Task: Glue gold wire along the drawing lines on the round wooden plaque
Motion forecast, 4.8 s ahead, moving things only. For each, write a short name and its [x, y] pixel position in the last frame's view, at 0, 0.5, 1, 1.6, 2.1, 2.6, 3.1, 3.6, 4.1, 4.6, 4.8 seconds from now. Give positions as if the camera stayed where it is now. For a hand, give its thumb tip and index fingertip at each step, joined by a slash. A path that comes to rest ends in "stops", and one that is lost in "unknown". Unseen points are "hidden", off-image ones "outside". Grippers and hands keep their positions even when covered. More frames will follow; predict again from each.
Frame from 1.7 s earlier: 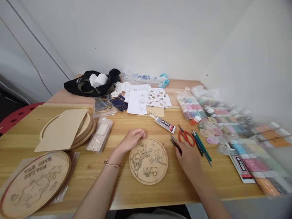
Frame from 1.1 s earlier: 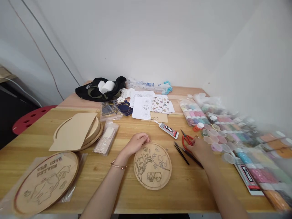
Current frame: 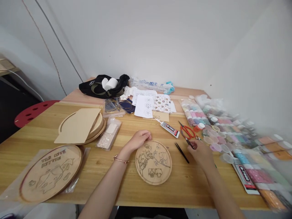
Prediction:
black tweezers: [182, 153] [182, 153] [184, 146] [186, 147] stops
tan paper sheet: [79, 126] [79, 126] [79, 126] [79, 126] [79, 126] [79, 126] [79, 126] [85, 112] [106, 106] [81, 123] [82, 125]
left hand: [151, 133]/[149, 140] [150, 134]/[150, 141] [151, 133]/[149, 140] [154, 139]/[156, 143] [154, 140]/[155, 147] [157, 143]/[157, 149] [84, 153]/[87, 138] [54, 124]/[60, 123] [56, 130]/[64, 129] [70, 148]/[82, 140] [111, 143]/[115, 132]
right hand: [190, 146]/[188, 144] [184, 144]/[183, 143] [192, 147]/[191, 145] unknown

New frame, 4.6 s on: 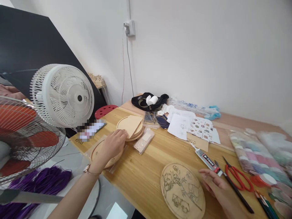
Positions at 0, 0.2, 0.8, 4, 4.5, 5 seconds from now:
left hand: [122, 140]/[128, 137] [148, 148]/[152, 141] [182, 163]/[182, 168] unknown
right hand: [202, 172]/[198, 172] [200, 171]/[194, 173] [190, 172]/[183, 170] unknown

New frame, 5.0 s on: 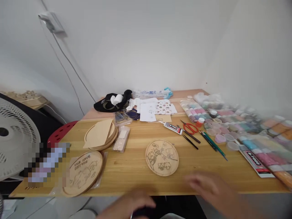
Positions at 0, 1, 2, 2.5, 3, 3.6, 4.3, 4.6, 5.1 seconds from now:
thin gold wire strand: hidden [158, 141] [158, 138] [158, 141] [158, 141] [158, 142] [165, 140] [162, 142] [159, 144]
right hand: [184, 177]/[180, 178] [160, 142]/[158, 143] [160, 140]/[158, 137] [161, 141]/[160, 144] [160, 142]/[159, 144] [160, 141]/[159, 144] [166, 140]/[165, 141] [164, 142]/[162, 144] [161, 144]/[161, 147]

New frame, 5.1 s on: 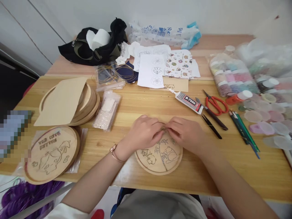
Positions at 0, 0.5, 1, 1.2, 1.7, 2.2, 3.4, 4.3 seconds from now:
round wooden plaque with panda drawing: [159, 149] [159, 149] [159, 149] [158, 149] [163, 157] [163, 157] [160, 146] [166, 151]
left hand: [163, 130]/[162, 129] [162, 128]/[159, 130] [142, 110]/[139, 114] [139, 130]/[138, 124] unknown
right hand: [168, 127]/[165, 130] [165, 128]/[164, 130] [169, 122]/[168, 123] [189, 133]/[187, 112] outside outside [187, 166]/[180, 153] [180, 121]/[178, 124]

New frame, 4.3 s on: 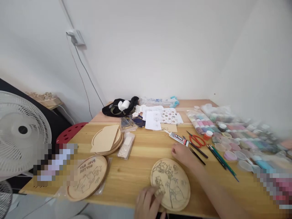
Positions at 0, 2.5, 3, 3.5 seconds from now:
thin gold wire strand: hidden hidden [179, 178] [174, 185]

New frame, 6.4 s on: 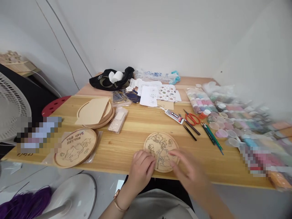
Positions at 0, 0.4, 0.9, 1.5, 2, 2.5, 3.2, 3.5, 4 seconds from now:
thin gold wire strand: [158, 159] [161, 162] [167, 159] [172, 157] [169, 160] [159, 150] [162, 150] [155, 150] [154, 148]
left hand: [153, 160]/[156, 162] [156, 165]/[159, 166] [156, 165]/[157, 161] [147, 154]/[149, 142] [146, 150]/[147, 140] [148, 156]/[151, 151] [146, 155]/[151, 152] stops
right hand: [170, 160]/[167, 152] [164, 163]/[160, 166] [173, 161]/[169, 161] [176, 158]/[172, 158] [172, 162]/[169, 161] [168, 153]/[164, 154] [170, 152]/[167, 152] [162, 150]/[159, 153] [159, 149]/[157, 152]

